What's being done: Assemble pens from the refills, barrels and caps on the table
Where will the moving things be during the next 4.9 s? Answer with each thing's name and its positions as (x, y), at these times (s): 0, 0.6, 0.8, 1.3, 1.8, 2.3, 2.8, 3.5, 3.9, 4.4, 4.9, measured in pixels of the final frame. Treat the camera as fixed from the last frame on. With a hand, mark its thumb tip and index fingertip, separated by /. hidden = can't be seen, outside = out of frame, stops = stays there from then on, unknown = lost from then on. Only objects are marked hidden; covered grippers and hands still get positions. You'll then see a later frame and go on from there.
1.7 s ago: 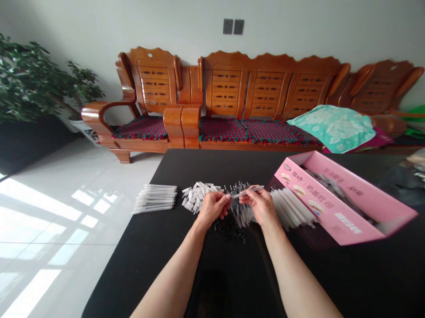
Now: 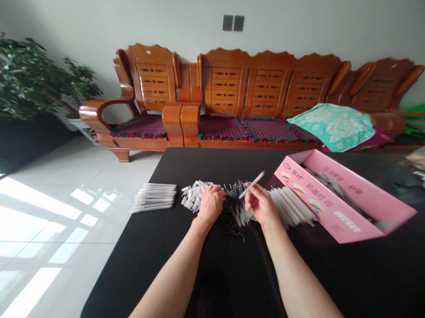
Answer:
translucent white pen barrel: (252, 185) (250, 191) (250, 190) (249, 191) (253, 189) (248, 192) (248, 192) (248, 193) (239, 187) (159, 186) (157, 187)
left hand: (225, 197)/(228, 199) (226, 190)/(225, 188) (225, 189)/(223, 188) (220, 186)/(220, 183) (228, 192)/(227, 191) (232, 196)/(232, 194) (233, 195)/(232, 197) (234, 197)/(237, 199) (224, 190)/(226, 189) (140, 185)/(147, 185) (134, 189)/(140, 187)

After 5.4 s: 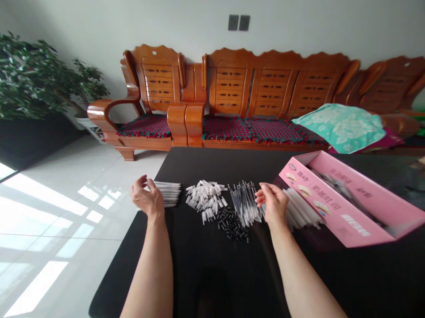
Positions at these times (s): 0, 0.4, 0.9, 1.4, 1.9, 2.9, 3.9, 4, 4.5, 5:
translucent white pen barrel: hidden hidden hidden (262, 209) (260, 198) (272, 186) (275, 187) (275, 187) (265, 188) (256, 192)
left hand: (149, 180)/(148, 176) (226, 191)/(229, 190) (221, 191)/(224, 191) (237, 200)/(234, 202) (243, 206)/(237, 204) (232, 197)/(233, 200) (233, 198)/(236, 198) (232, 197)/(236, 198) (239, 201)/(241, 198) (225, 187)/(224, 186)
right hand: (264, 185)/(261, 185) (278, 185)/(276, 185) (266, 204)/(266, 205) (262, 203)/(263, 205) (260, 195)/(259, 195) (275, 186)/(277, 184) (279, 186)/(281, 184) (278, 186)/(280, 184) (267, 187)/(269, 185) (259, 189)/(258, 182)

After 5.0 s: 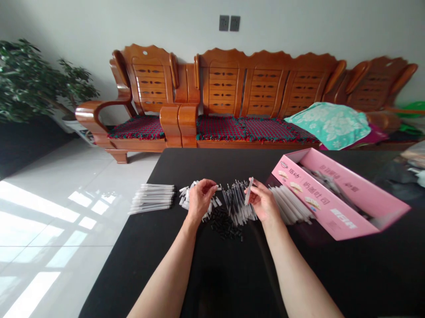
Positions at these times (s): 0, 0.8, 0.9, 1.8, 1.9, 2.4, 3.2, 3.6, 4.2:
left hand: (218, 187)/(217, 186) (221, 203)/(224, 200) (221, 202)/(224, 200) (228, 198)/(231, 197) (229, 194)/(233, 194) (229, 195)/(229, 193) (232, 195)/(230, 195) stops

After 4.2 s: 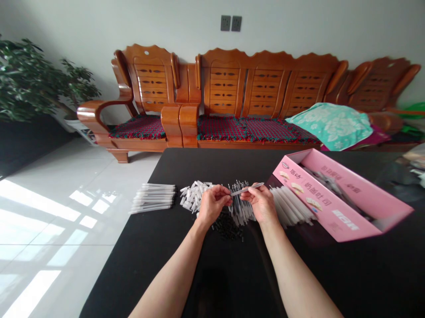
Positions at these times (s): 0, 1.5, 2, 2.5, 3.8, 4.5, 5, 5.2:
left hand: (234, 196)/(230, 194) (234, 196)/(228, 199) (233, 196)/(228, 196) (202, 180)/(202, 179) (228, 191)/(225, 190) (234, 194)/(233, 194) (234, 196)/(237, 197) (232, 194)/(236, 193)
right hand: (249, 189)/(253, 187) (249, 188)/(252, 187) (249, 188)/(253, 187) (251, 188)/(250, 180) (249, 188)/(248, 187) (244, 191)/(243, 190) stops

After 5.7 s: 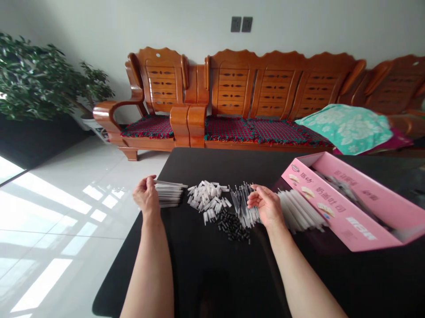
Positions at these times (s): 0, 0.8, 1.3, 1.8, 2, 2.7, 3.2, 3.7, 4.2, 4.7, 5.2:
translucent white pen barrel: hidden hidden (268, 210) (265, 194) (262, 193) (275, 187) (269, 187) (267, 188) (263, 189) (259, 190) (257, 190)
small black pen tip: hidden hidden hidden hidden hidden hidden hidden hidden (235, 207) (239, 198) (240, 198)
left hand: (150, 178)/(155, 176) (151, 182)/(151, 177) (236, 196)/(235, 197) (240, 206)/(237, 207) (239, 207)/(237, 206) (232, 198)/(232, 200) (236, 199)/(238, 199) (232, 202)/(234, 204) (233, 206)/(232, 209) (243, 201)/(238, 199) (244, 201)/(239, 199)
right hand: (258, 187)/(253, 187) (275, 191)/(274, 193) (267, 204)/(267, 206) (268, 187)/(269, 191) (265, 187)/(266, 187) (279, 186)/(282, 185) (271, 186)/(273, 186) (269, 186)/(269, 186) (267, 188)/(266, 186) (262, 188)/(263, 187) (261, 189)/(261, 188)

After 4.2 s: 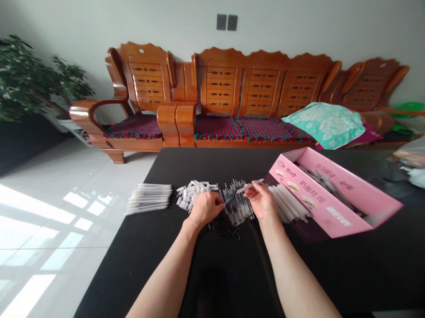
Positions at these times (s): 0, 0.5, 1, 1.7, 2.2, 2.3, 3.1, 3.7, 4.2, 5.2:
small black pen tip: (224, 205) (227, 196) (227, 196) (228, 197) hidden hidden hidden hidden hidden hidden
left hand: (222, 204)/(221, 206) (231, 198)/(226, 197) (232, 199)/(227, 197) (232, 198)/(227, 197) (231, 198)/(226, 197) (231, 199)/(227, 197) (228, 192)/(225, 200) (231, 196)/(225, 195) (230, 195)/(225, 194) (233, 201)/(229, 202)
right hand: (254, 184)/(253, 183) (250, 184)/(250, 183) (248, 185)/(248, 184) stops

